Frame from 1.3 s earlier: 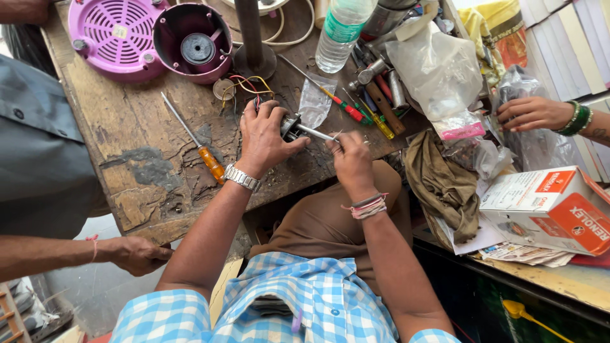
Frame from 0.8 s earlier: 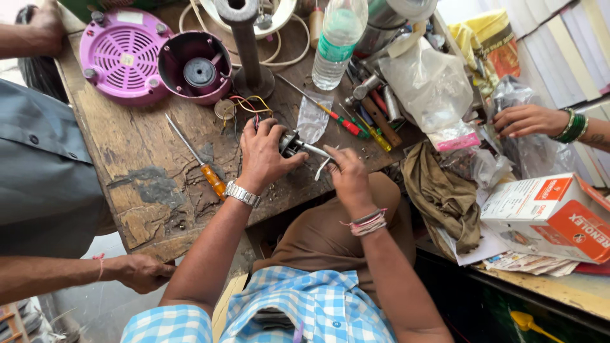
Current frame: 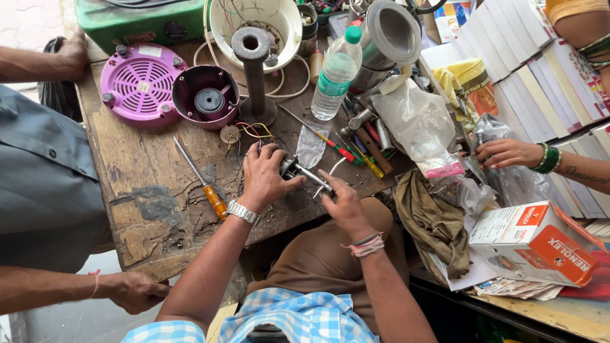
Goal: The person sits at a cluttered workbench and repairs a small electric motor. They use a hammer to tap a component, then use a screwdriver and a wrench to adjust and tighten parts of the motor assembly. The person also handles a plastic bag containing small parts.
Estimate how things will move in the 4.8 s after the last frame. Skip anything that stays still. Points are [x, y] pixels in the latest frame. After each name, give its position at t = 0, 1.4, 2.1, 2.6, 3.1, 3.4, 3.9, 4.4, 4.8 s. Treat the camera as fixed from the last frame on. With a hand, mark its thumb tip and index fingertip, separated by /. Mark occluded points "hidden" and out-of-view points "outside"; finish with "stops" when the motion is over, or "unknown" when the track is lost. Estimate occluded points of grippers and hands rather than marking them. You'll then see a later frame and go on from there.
right hand: [322, 196]/[319, 172] [322, 191]/[348, 155] [326, 192]/[352, 149] [325, 192]/[350, 152] [327, 188]/[324, 168] [323, 178]/[326, 168] [328, 192]/[327, 159] [321, 171]/[321, 182] [327, 185]/[322, 170]

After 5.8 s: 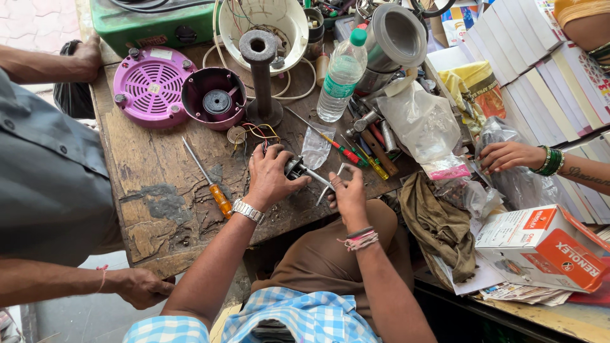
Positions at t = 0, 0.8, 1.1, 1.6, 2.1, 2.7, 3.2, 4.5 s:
right hand: [332, 173]/[341, 167] [332, 187]/[331, 171] [330, 180]/[348, 161] [333, 187]/[332, 172] [329, 194]/[331, 167] [328, 191]/[351, 158] [329, 177]/[333, 177] [330, 187]/[331, 168]

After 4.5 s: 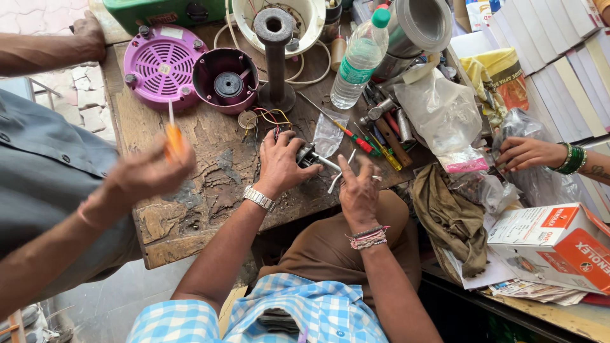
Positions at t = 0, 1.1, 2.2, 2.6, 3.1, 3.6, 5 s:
right hand: [341, 176]/[343, 157] [340, 167]/[343, 162] [338, 185]/[342, 157] [341, 166]/[346, 157] [344, 179]/[342, 159] [339, 182]/[348, 152] [338, 164]/[335, 165]

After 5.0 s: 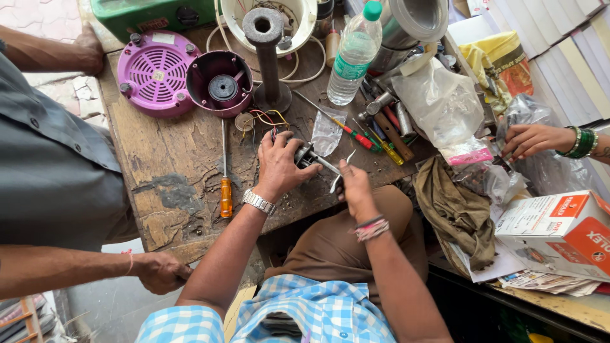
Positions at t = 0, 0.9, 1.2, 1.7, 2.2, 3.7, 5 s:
metal T-handle socket wrench: [334, 170] [332, 166] [336, 162] [337, 156] [328, 166] stops
right hand: [338, 161]/[336, 162] [339, 162]/[337, 170] [343, 187]/[347, 155] [350, 173]/[338, 154] [338, 174]/[338, 164] [343, 180]/[332, 166] [340, 175]/[332, 158]

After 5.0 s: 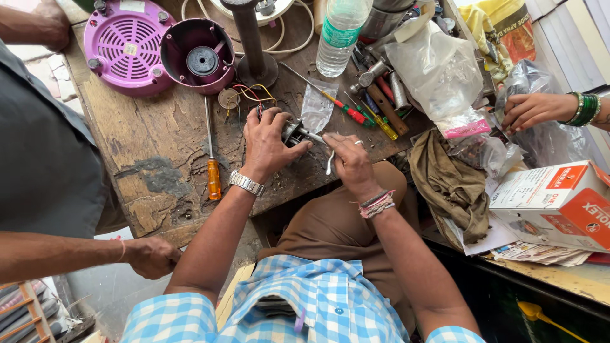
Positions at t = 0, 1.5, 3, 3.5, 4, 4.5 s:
metal T-handle socket wrench: [320, 140] [312, 159] [317, 150] stops
left hand: [308, 146]/[289, 118] [312, 122]/[287, 109] [307, 110]/[284, 105] stops
right hand: [332, 153]/[323, 135] [325, 170]/[320, 157] [326, 154]/[330, 147] [324, 151]/[329, 144] stops

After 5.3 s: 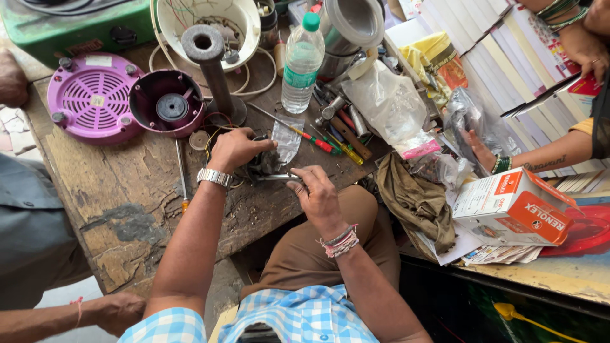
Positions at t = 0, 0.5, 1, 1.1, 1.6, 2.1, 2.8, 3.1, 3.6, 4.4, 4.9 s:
right hand: [291, 184]/[294, 173] [291, 183]/[294, 175] [291, 182]/[293, 174] [291, 178]/[293, 173] [292, 183]/[294, 172] [286, 182]/[298, 182] [283, 181]/[297, 168] [283, 188]/[277, 174] [278, 181]/[283, 178] [277, 182]/[289, 185] [298, 205]/[273, 181]

